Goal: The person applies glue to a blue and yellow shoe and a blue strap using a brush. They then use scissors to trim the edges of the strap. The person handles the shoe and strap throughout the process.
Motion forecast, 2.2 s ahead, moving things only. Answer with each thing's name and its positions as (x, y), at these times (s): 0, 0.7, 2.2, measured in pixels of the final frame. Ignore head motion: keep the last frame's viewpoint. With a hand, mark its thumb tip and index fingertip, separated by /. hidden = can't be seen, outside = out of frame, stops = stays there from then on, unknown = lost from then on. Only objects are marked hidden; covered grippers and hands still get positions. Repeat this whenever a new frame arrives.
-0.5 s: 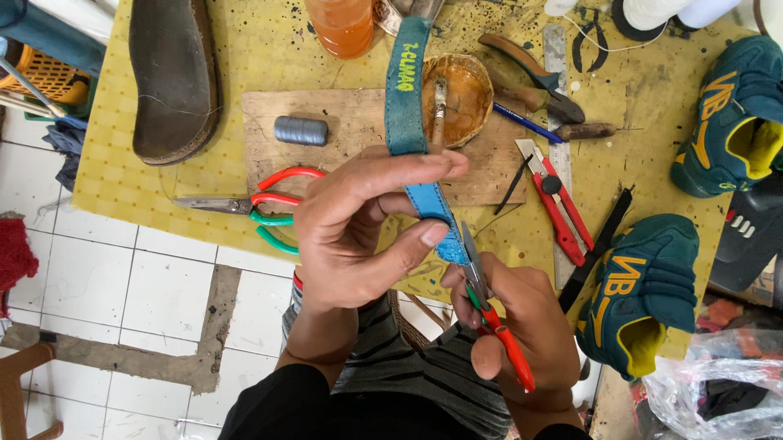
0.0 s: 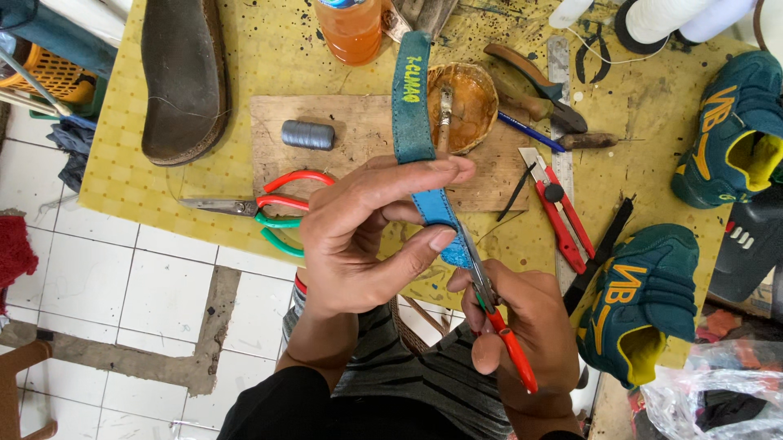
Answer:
blue and teal strap: (416, 153) (426, 155) (438, 160)
left hand: (455, 231)/(446, 179) (459, 233)/(456, 180) (466, 232)/(466, 178)
right hand: (485, 363)/(455, 299) (501, 365)/(456, 297) (495, 357)/(464, 294)

